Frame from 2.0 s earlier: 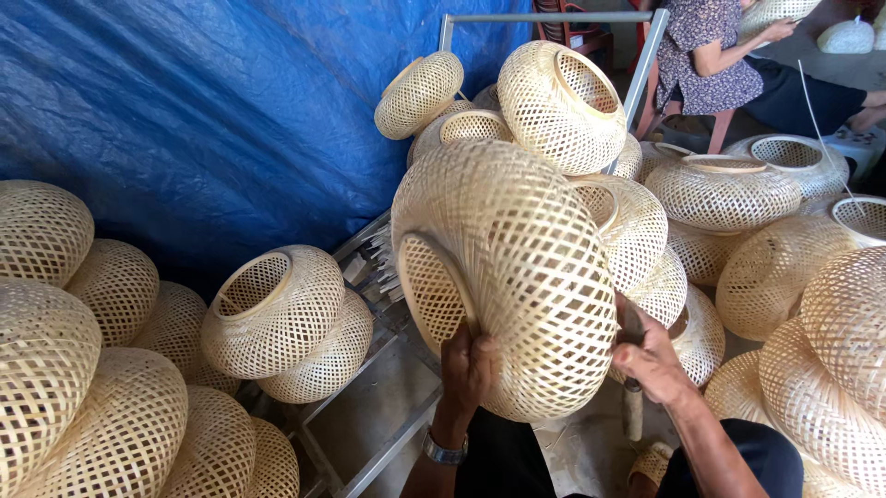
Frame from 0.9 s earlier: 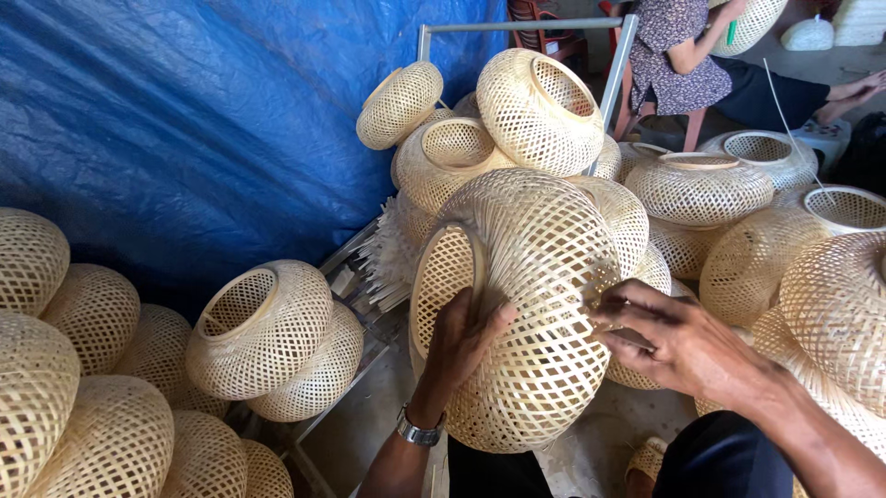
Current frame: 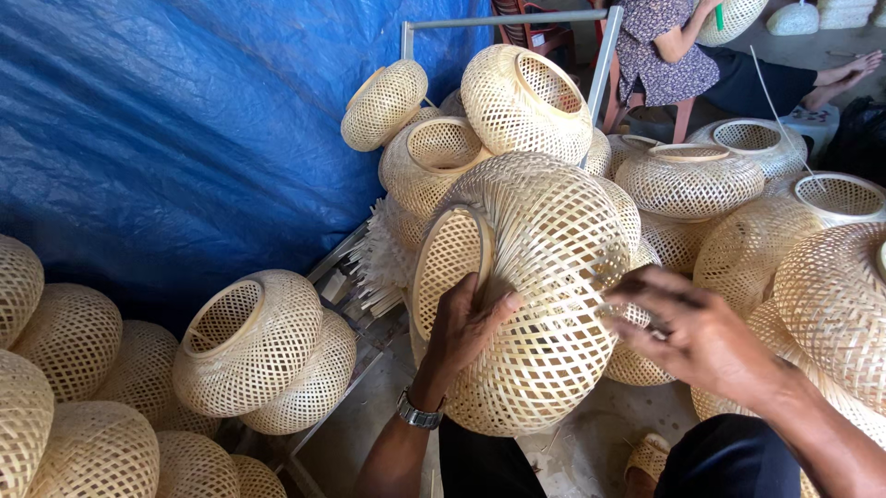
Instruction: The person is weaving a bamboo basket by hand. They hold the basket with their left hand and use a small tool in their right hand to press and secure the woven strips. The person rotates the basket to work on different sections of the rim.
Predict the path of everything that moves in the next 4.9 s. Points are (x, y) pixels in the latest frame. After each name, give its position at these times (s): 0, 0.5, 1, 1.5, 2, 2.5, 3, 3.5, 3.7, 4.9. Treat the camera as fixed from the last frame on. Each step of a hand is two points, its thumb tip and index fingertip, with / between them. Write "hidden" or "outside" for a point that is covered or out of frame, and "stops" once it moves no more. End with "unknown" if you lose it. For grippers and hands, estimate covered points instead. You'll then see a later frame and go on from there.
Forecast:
round woven bamboo basket: (522, 292) (514, 274) (498, 299) (462, 296) (428, 307) (423, 310) (422, 304) (423, 311) stops
small knife with wooden handle: (678, 329) hidden hidden hidden (604, 374) (595, 363) (594, 370) hidden hidden hidden
left hand: (517, 298)/(503, 295) (512, 294)/(508, 293) (469, 311)/(484, 296) (479, 315)/(480, 300) (486, 325)/(482, 311) (488, 325)/(482, 310) (481, 322)/(482, 331) (484, 319)/(484, 309) (482, 317)/(489, 316) (468, 309)/(479, 311)
right hand: (619, 333)/(601, 311) (612, 347)/(635, 269) (583, 360)/(593, 274) (633, 315)/(631, 277) (552, 352)/(563, 297) (531, 333)/(538, 269) (521, 331)/(518, 293) (516, 349)/(508, 315) (526, 347)/(511, 315) (542, 297)/(544, 264)

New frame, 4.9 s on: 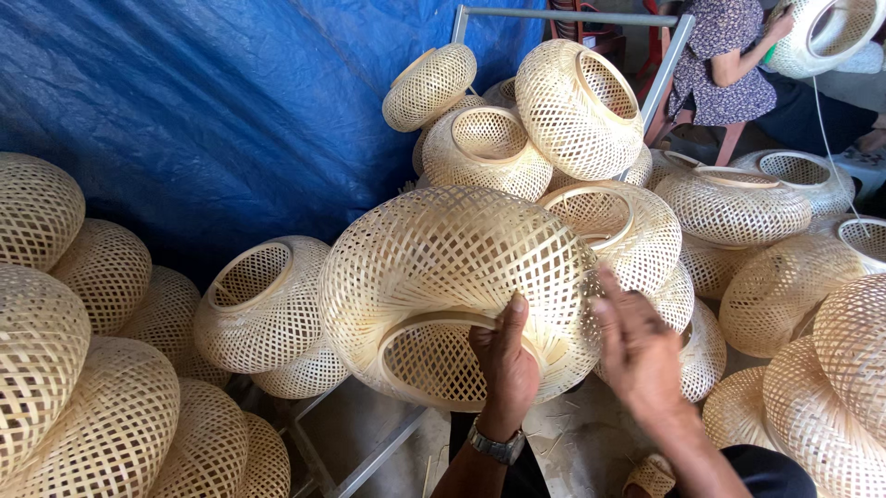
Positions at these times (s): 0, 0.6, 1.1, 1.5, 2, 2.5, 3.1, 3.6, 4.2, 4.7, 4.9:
round woven bamboo basket: (461, 297) (483, 296) (506, 300) (508, 302) (522, 308) (531, 311) (544, 311) (541, 284) (536, 284) (554, 311) (556, 310)
small knife with wooden handle: hidden (693, 397) (681, 388) (684, 362) (681, 338) (666, 326) (725, 340) (713, 394) (696, 381) stops
left hand: (515, 304)/(524, 308) (503, 299)/(507, 278) (527, 308)/(515, 282) (529, 312)/(512, 278) (548, 315)/(535, 286) (551, 318)/(546, 302) (450, 282)/(490, 270) (502, 244)/(511, 233) (507, 230)/(508, 221) (513, 238)/(513, 225) (513, 237)/(513, 228)
right hand: (595, 302)/(599, 269) (662, 333)/(667, 323) (629, 345)/(623, 333) (619, 328)/(635, 289) (586, 349)/(591, 313) (588, 324)/(598, 301) (637, 305)/(654, 248) (645, 335)/(684, 267) (641, 348)/(644, 322) (626, 380)/(610, 350) (629, 383)/(598, 342)

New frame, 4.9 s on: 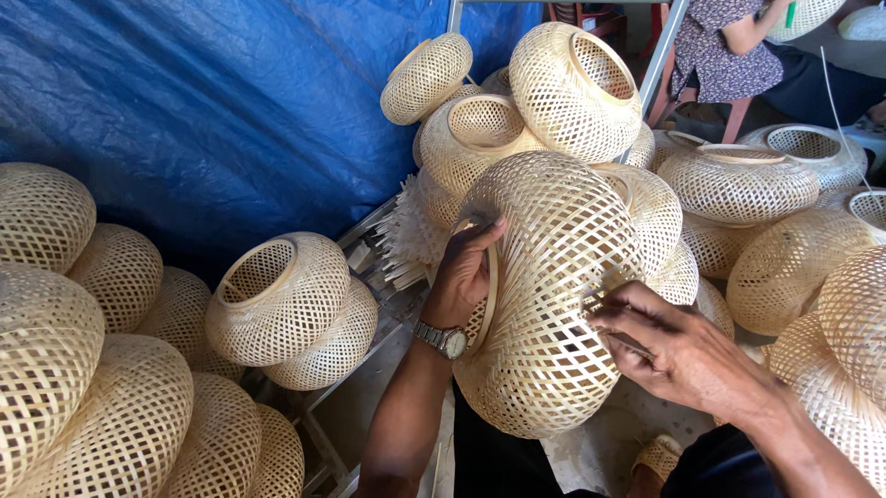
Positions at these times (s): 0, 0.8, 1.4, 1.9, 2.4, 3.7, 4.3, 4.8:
round woven bamboo basket: (544, 292) (541, 293) (540, 290) (531, 288) (528, 289) (530, 281) stops
small knife with wooden handle: (681, 353) (673, 350) (663, 345) (671, 341) (664, 343) (697, 320) (697, 316) (698, 331)
left hand: (501, 223)/(501, 214) (499, 222)/(502, 211) (501, 222)/(504, 212) (498, 224)/(502, 211) (501, 224)/(505, 214) (511, 226)/(517, 222) (508, 229)/(509, 226) (513, 234)/(517, 225)
right hand: (615, 359)/(584, 321) (604, 363)/(585, 322) (596, 357)/(572, 329) (593, 356)/(585, 320) (586, 364)/(586, 322) (651, 341)/(592, 314) (639, 319)/(623, 299) (619, 353)/(595, 312)

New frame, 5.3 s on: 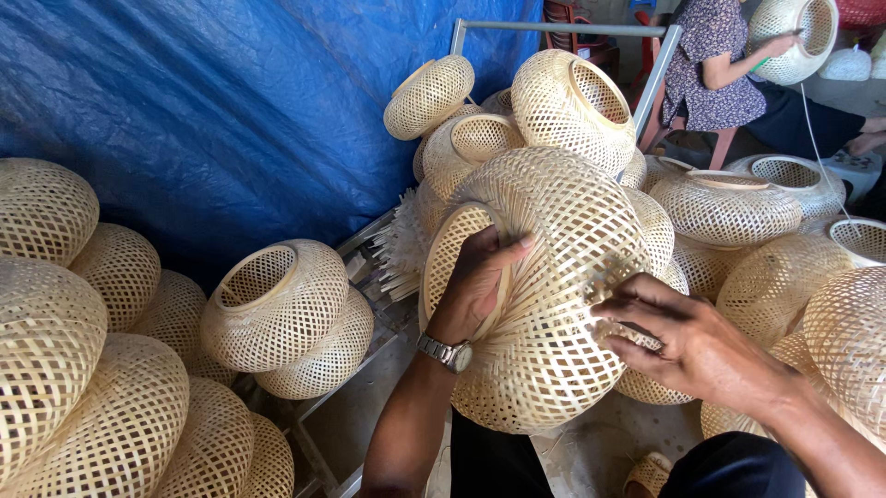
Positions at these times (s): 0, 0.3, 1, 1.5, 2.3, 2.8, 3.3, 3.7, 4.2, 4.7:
round woven bamboo basket: (534, 289) (536, 287) (537, 287) (547, 283) (532, 261) (530, 266) (542, 277) (547, 263) (561, 248) (549, 257)
small knife with wooden handle: (685, 343) (689, 343) (697, 344) (703, 345) (675, 363) (671, 363) (666, 421) (663, 452) (677, 435) (686, 426)
left hand: (529, 242)/(531, 237) (538, 241)/(540, 232) (530, 242)/(533, 233) (503, 226)/(508, 218) (483, 222)/(488, 210) (485, 225)/(490, 217) (480, 226)/(490, 220) (472, 226)/(485, 214) (499, 236)/(508, 219) (477, 231)/(493, 215)
right hand: (609, 356)/(592, 317) (601, 352)/(587, 311) (610, 334)/(596, 318) (649, 325)/(638, 316) (627, 340)/(647, 295) (621, 331)/(627, 291) (696, 316)/(687, 298) (667, 403)/(637, 412) (658, 404)/(644, 395) (653, 367)/(650, 333)

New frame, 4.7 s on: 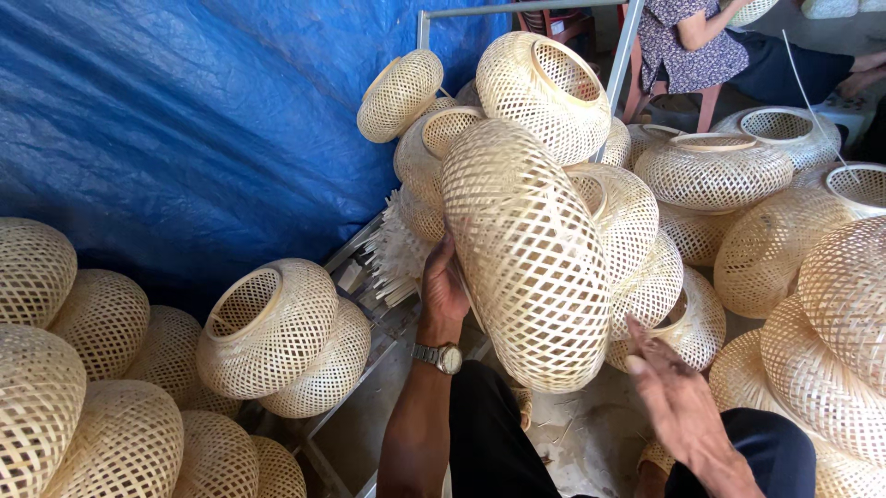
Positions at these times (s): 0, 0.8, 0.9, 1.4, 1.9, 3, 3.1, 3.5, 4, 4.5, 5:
round woven bamboo basket: (525, 255) (528, 278) (526, 281) (527, 270) (529, 276) (552, 303) (553, 300) (525, 276) (508, 294) (512, 309) (517, 307)
small knife with wooden handle: (683, 410) (695, 393) (713, 395) (672, 401) (666, 384) (670, 366) (672, 371) (678, 388) (635, 346) stops
left hand: (448, 238)/(463, 218) (447, 243)/(462, 228) (445, 243)/(460, 229) (447, 243)/(463, 228) (448, 246)/(464, 228) (469, 246)/(490, 242) (467, 247)/(488, 241) (465, 257)/(474, 243) (467, 258)/(479, 243) (478, 257)/(490, 250) (483, 256)/(495, 250)
right hand: (641, 357)/(637, 320) (614, 365)/(601, 327) (642, 347)/(635, 312) (641, 366)/(635, 343) (611, 356)/(607, 333) (610, 367)/(591, 342) (619, 359)/(604, 332) (647, 341)/(633, 330) (586, 354)/(566, 327) (589, 362)/(560, 332) (591, 365)/(563, 337)

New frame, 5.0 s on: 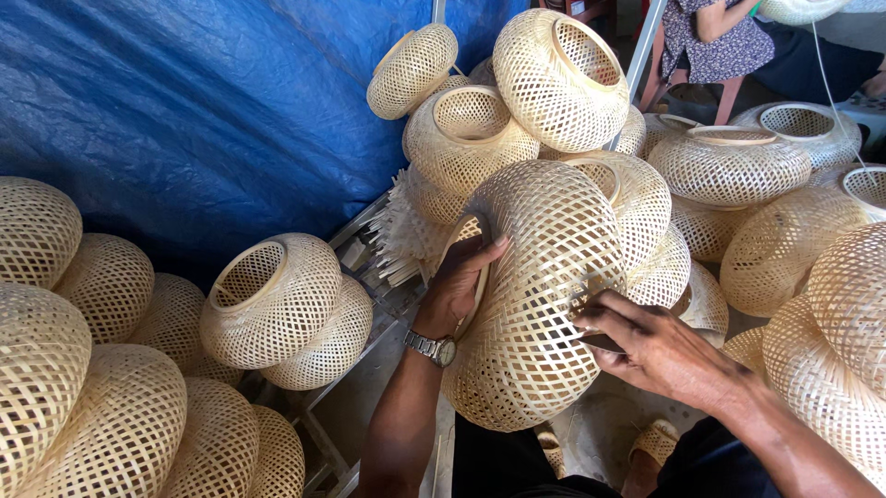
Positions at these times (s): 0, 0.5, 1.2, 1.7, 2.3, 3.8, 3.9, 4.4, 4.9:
round woven bamboo basket: (533, 293) (527, 291) (500, 257) (481, 269) (483, 289) (501, 277) (504, 275) (496, 272) (465, 264)
small knife with wooden handle: (653, 340) (647, 341) (657, 349) (633, 349) (615, 372) (651, 352) (649, 349) (644, 353) (634, 370)
left hand: (502, 240)/(514, 235) (497, 241)/(508, 231) (490, 268)/(493, 263) (528, 308)/(527, 290) (558, 350)/(552, 334) (473, 248)/(469, 232) (476, 251)/(471, 235) (484, 252)/(481, 238) (489, 256)/(491, 233)
right hand: (605, 355)/(579, 326) (606, 347)/(591, 328) (611, 317)/(611, 297) (578, 324)/(608, 265) (573, 355)/(614, 296) (607, 336)/(609, 312) (599, 329)/(599, 308) (592, 333)/(594, 315) (596, 338)/(597, 308)

